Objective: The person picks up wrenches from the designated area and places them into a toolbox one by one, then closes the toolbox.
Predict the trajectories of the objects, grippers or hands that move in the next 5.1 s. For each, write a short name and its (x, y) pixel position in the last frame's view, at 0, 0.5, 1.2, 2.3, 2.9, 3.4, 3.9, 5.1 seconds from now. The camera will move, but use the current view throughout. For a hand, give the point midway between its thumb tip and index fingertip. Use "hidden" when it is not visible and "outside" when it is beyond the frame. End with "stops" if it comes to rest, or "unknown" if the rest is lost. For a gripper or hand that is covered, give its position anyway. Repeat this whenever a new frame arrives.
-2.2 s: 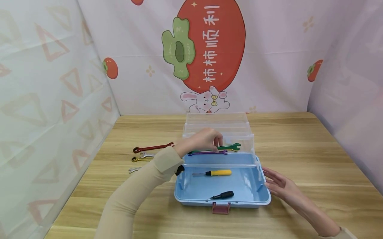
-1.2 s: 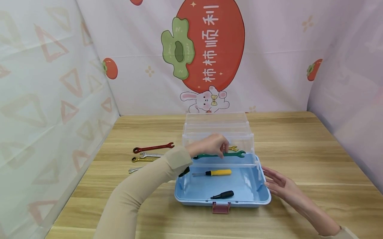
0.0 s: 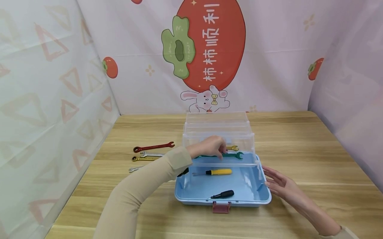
left hand: (224, 158) (224, 158) (223, 157) (208, 148) (188, 146) (170, 149) (157, 154) (147, 164)

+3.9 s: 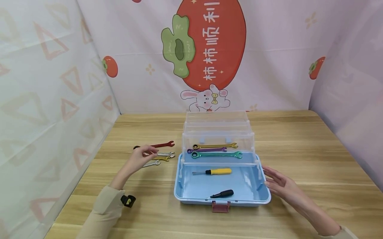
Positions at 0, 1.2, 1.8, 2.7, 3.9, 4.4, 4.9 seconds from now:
small silver wrench: (147, 165) (147, 165) (148, 165) (147, 166) (148, 164) (149, 161) (152, 157)
left hand: (157, 154) (147, 163) (146, 166) (145, 167) (145, 167) (146, 165) (149, 162)

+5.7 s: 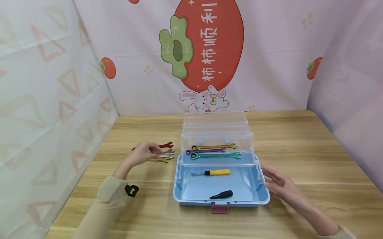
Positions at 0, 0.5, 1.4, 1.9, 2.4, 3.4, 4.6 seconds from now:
small silver wrench: (160, 153) (170, 151) (191, 148) (201, 149) (207, 155) (209, 162) (209, 162)
left hand: (160, 157) (169, 153) (191, 151) (201, 152) (207, 158) (210, 163) (211, 163)

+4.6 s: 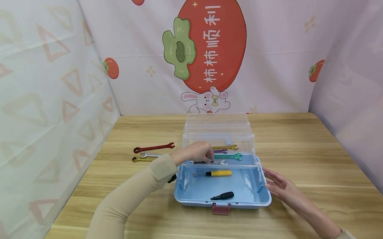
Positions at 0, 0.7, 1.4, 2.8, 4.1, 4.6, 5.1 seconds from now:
small gold ratchet wrench: (147, 159) (147, 159) (147, 159) (147, 159) (155, 160) stops
left hand: (212, 164) (206, 156) (187, 150) (160, 158) (155, 161) stops

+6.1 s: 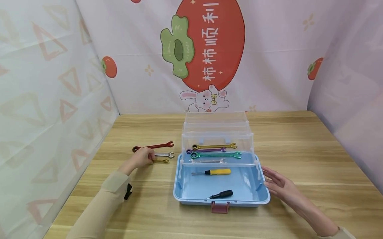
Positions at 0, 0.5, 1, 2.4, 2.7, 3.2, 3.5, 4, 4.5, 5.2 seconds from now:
small gold ratchet wrench: (153, 160) (152, 158) (153, 153) (164, 133) (169, 130) (179, 127) (186, 125) (197, 124) (207, 124) (212, 128)
left hand: (152, 163) (153, 162) (153, 156) (165, 136) (170, 133) (180, 129) (187, 127) (199, 126) (209, 125) (216, 130)

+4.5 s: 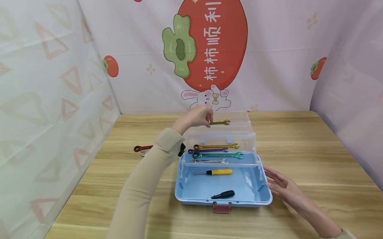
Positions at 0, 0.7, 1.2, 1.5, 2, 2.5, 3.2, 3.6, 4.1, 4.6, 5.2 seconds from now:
small gold ratchet wrench: (209, 123) (214, 128) (214, 132) stops
left hand: (211, 125) (218, 130) (218, 133) (218, 133) (218, 134) (218, 134) (216, 132) (210, 127) (197, 126) (183, 133) (171, 141)

